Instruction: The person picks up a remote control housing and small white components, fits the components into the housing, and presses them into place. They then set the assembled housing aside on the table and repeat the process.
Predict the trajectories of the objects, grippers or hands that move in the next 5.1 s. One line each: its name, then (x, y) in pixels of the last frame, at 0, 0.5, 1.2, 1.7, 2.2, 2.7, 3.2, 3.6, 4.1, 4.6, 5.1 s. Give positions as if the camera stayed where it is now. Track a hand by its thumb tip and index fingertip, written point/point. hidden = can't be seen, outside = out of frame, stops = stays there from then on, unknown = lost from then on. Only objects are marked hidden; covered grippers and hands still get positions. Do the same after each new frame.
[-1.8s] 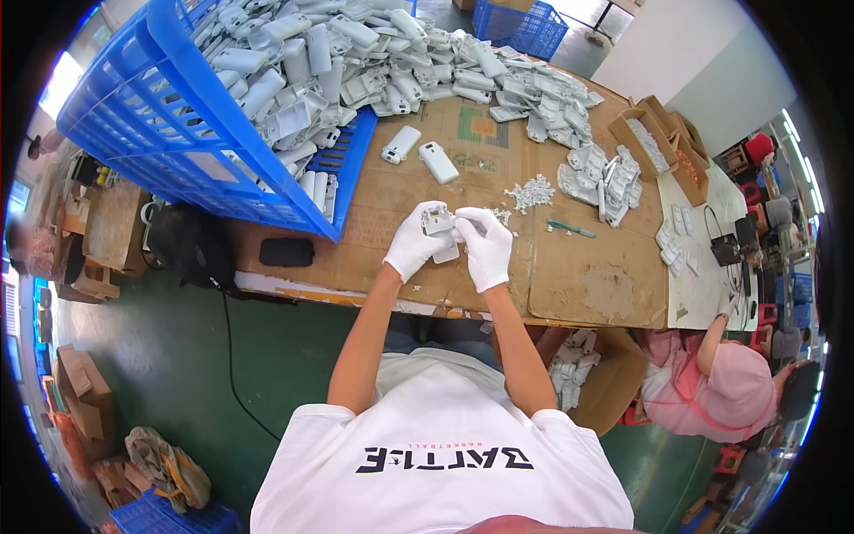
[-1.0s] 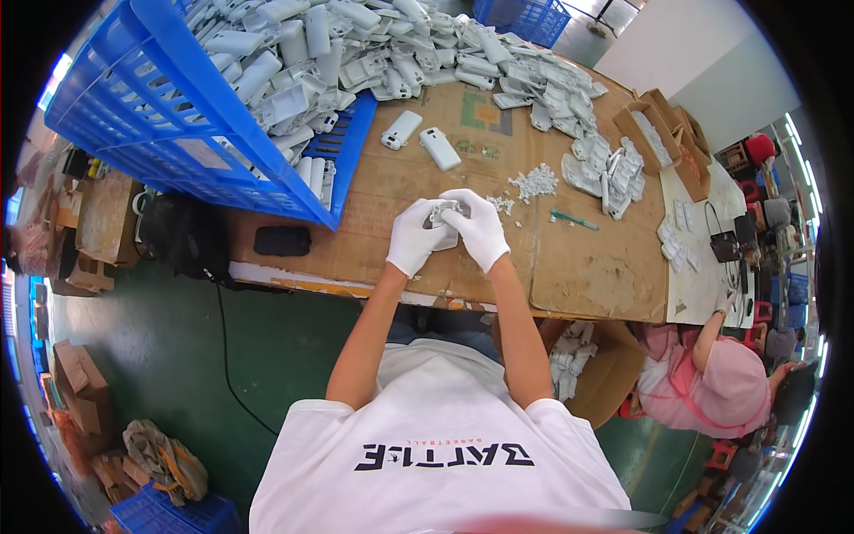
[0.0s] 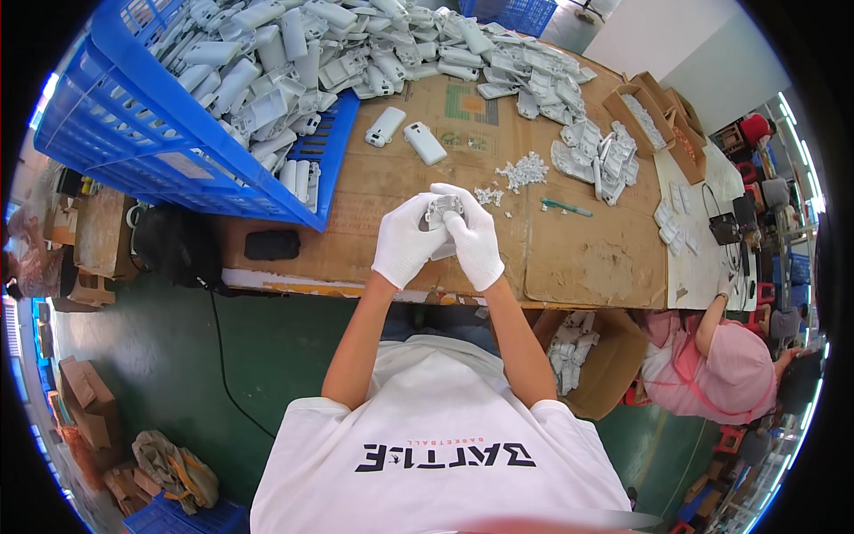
white remote control housing: (442, 223) (446, 227) (457, 232) (474, 220) (548, 226) (630, 191) hidden hidden hidden hidden hidden
white remote control housing: (424, 143) (424, 143) (424, 143) (424, 143) (424, 143) (408, 132) (459, 177) (499, 216) (481, 235) (486, 228) (478, 216)
left hand: (445, 221)/(446, 204) (445, 228)/(448, 212) (457, 231)/(459, 213) (479, 220)/(473, 206) (488, 234)/(484, 217) (426, 169)/(429, 150) (409, 152)/(404, 142) (459, 170)/(447, 152) (504, 213)/(478, 181) (506, 212)/(469, 163) (480, 218)/(466, 183)
right hand: (449, 216)/(436, 188) (455, 223)/(437, 198) (464, 225)/(449, 207) (516, 245)/(531, 206) (540, 260)/(545, 257) (619, 192)/(625, 191) (529, 184)/(532, 185) (537, 181)/(538, 181) (537, 206)/(535, 201) (519, 226)/(521, 221) (525, 226)/(526, 220)

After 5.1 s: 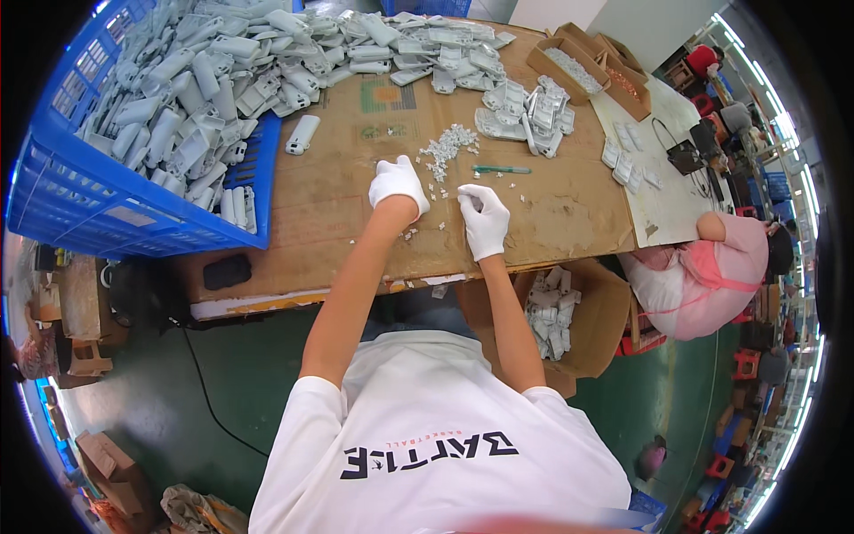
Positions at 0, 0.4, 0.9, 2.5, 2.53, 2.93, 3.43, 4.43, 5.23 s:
white remote control housing: (411, 199) (401, 190) (422, 210) (445, 215) (448, 213) (449, 213) (449, 216) (474, 202) hidden
left hand: (416, 201)/(396, 171) (399, 188)/(392, 168) (425, 206)/(421, 184) (435, 211)/(432, 196) (438, 212)/(435, 195) (438, 216)/(438, 192) (440, 216)/(442, 198) (469, 225)/(465, 195) (309, 153)/(303, 137)
right hand: (463, 197)/(463, 191) (444, 193)/(445, 186) (433, 195)/(440, 182) (448, 209)/(441, 194) (451, 207)/(443, 192) (448, 207)/(439, 193) (449, 209)/(446, 208) (466, 231)/(469, 218) (565, 165)/(566, 158)

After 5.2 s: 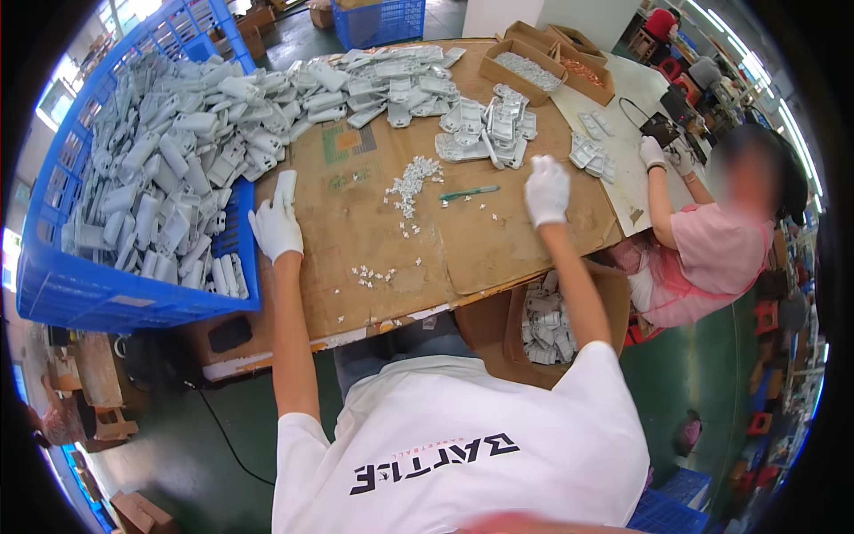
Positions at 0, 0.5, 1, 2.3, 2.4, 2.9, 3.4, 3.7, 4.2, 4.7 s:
white remote control housing: (284, 191) (332, 207) (347, 221) (381, 236) (382, 234) (396, 241) (405, 248) (410, 247) (412, 254) (410, 258)
left hand: (290, 208)/(282, 193) (342, 232)/(355, 221) (347, 228)/(347, 212) (386, 235)/(378, 233) (389, 237)/(380, 235) (396, 247)/(386, 245) (403, 252)/(394, 253) (406, 255)/(398, 255) (409, 255)/(402, 258) (409, 261)/(402, 264)
right hand: (540, 174)/(539, 167) (469, 219)/(469, 207) (440, 212)/(439, 203) (393, 219)/(393, 214) (388, 224)/(391, 218) (402, 233)/(390, 223) (414, 241)/(401, 230) (418, 242)/(405, 233) (413, 238)/(408, 235) (417, 246)/(409, 239)

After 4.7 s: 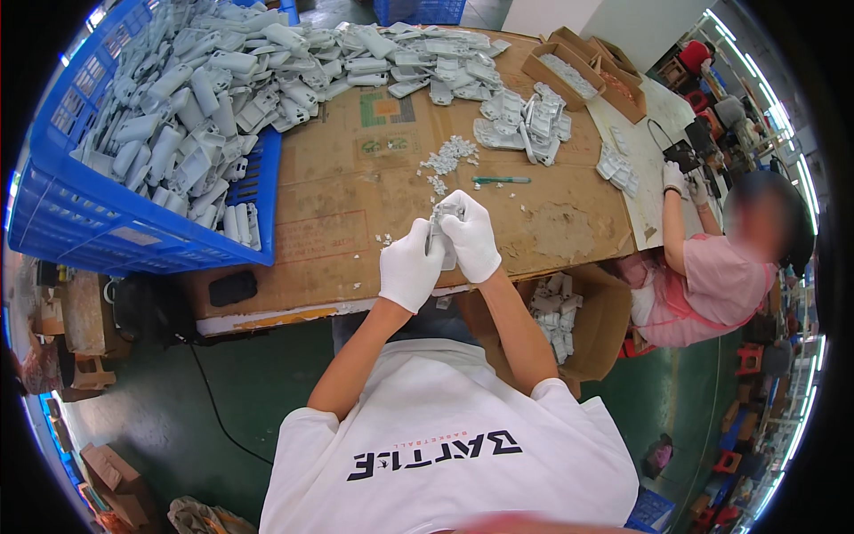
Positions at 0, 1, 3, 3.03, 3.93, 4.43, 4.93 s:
white remote control housing: hidden hidden (419, 174) (420, 175) (408, 212) (414, 218) (414, 226)
left hand: (435, 235)/(428, 237) (348, 137)/(333, 115) (403, 161)/(412, 167) (402, 166)/(409, 176) (402, 217)/(396, 187) (414, 223)/(412, 196) (408, 220)/(406, 201)
right hand: (445, 221)/(438, 213) (579, 176)/(581, 171) (419, 204)/(417, 199) (419, 204)/(417, 200) (430, 207)/(434, 198) (423, 204)/(432, 170) (421, 217)/(409, 199)

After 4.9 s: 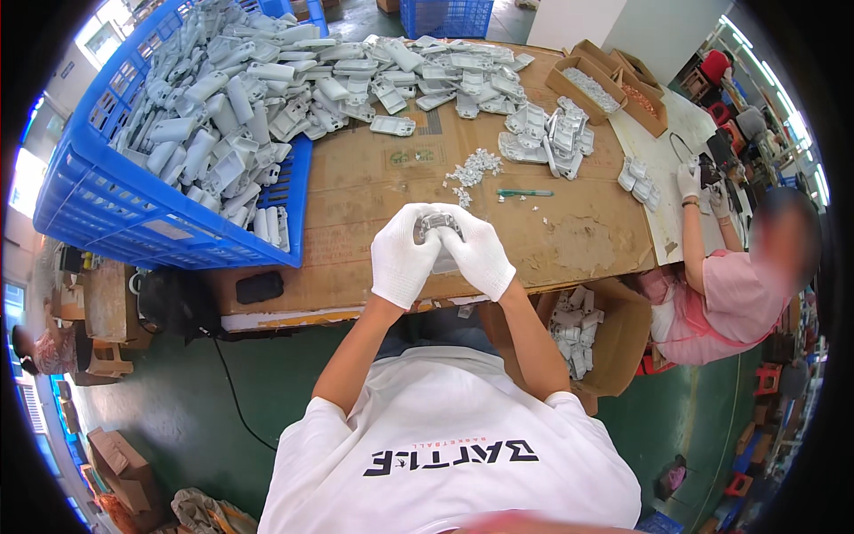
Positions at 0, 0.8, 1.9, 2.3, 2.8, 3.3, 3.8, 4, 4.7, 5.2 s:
white remote control housing: (438, 236) (438, 238) (446, 245) (449, 246) (453, 247) (455, 242) (457, 242) stops
left hand: (432, 230)/(431, 212) (433, 232)/(432, 214) (444, 240)/(447, 228) (444, 239)/(446, 228) (448, 244)/(450, 232) (446, 243)/(450, 214) (447, 245)/(452, 215) (451, 246)/(457, 215) (460, 253)/(467, 225) (457, 245)/(460, 221)
right hand: (445, 228)/(434, 210) (446, 234)/(436, 222) (451, 242)/(450, 223) (454, 242)/(451, 224) (460, 243)/(451, 229) (463, 239)/(448, 221) (457, 236)/(447, 225) (460, 234)/(451, 225) (470, 241)/(459, 234) (469, 241)/(460, 216)

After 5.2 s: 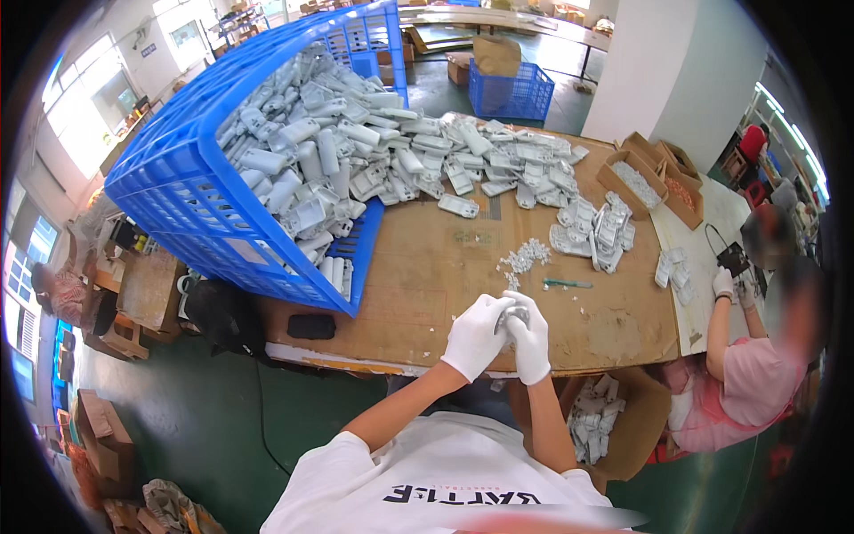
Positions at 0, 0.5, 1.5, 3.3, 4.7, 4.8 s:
white remote control housing: (510, 322) (516, 301) hidden hidden hidden hidden
white remote control housing: (458, 206) (458, 206) (459, 239) (488, 296) (500, 303) (500, 303)
left hand: (504, 324)/(511, 303) (517, 302)/(518, 297) (449, 251)/(440, 241) (490, 302)/(492, 276) (497, 305)/(496, 286) (498, 306)/(496, 287)
right hand: (515, 322)/(510, 298) (516, 329)/(519, 319) (552, 270)/(557, 266) (501, 286)/(498, 277) (516, 299)/(503, 274) (514, 300)/(502, 274)

